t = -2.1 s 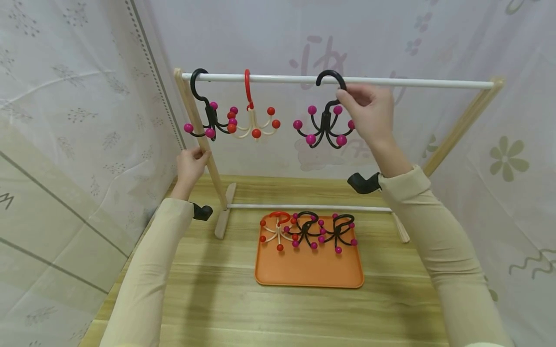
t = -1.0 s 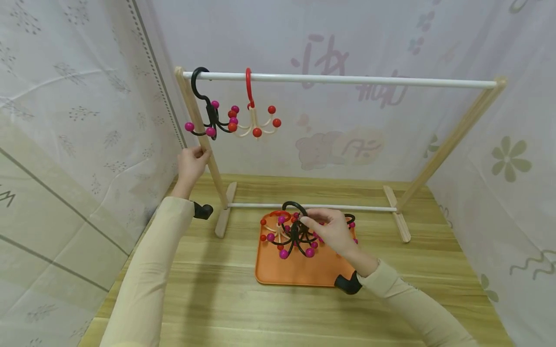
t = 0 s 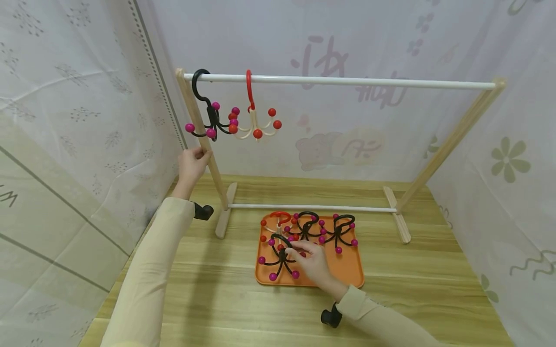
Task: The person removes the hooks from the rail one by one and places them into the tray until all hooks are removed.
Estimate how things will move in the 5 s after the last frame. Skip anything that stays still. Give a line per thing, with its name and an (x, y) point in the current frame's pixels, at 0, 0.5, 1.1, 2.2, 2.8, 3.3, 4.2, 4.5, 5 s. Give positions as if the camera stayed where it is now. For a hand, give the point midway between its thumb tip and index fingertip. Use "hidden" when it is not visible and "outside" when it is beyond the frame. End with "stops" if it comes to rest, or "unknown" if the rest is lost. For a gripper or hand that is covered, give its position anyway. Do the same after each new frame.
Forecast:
right hand: (281, 250) (280, 254) (280, 256) (303, 157) (283, 117) (267, 101) (241, 87) (240, 86) (248, 82)

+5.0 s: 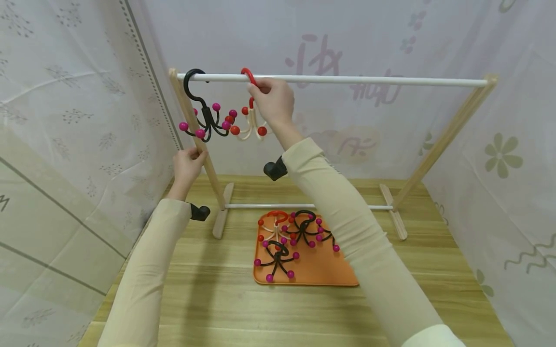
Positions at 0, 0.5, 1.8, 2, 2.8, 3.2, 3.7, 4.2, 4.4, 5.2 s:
red and cream hook with red balls: (252, 113) (262, 108) (286, 156) (293, 162) (314, 192) (314, 213) (317, 240) (316, 250) (316, 253) (310, 260)
right hand: (242, 82) (254, 76) (280, 129) (291, 137) (316, 172) (317, 196) (322, 225) (320, 239) (319, 242) (313, 250)

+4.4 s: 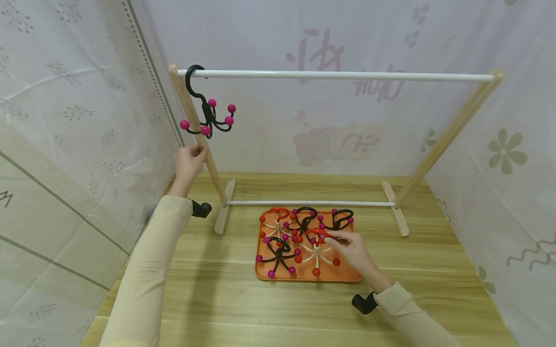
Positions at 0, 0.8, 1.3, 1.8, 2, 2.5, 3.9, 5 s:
right hand: (320, 239) (314, 247) (316, 246) (318, 247) (325, 240) (334, 189) (242, 100) (198, 84)

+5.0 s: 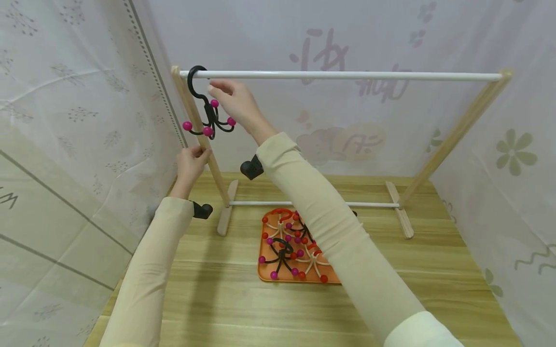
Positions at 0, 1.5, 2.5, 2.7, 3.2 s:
black hook with pink balls: (209, 110) (216, 111) (235, 106) (237, 103) hidden
right hand: (200, 85) (194, 87) (221, 73) (226, 70) unknown

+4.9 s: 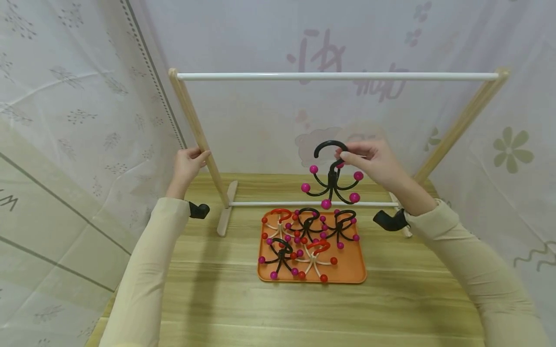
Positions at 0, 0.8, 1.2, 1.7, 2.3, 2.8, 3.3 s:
black hook with pink balls: (333, 176) (356, 231) (355, 250) (349, 256) stops
right hand: (334, 154) (360, 216) (358, 237) (351, 244) stops

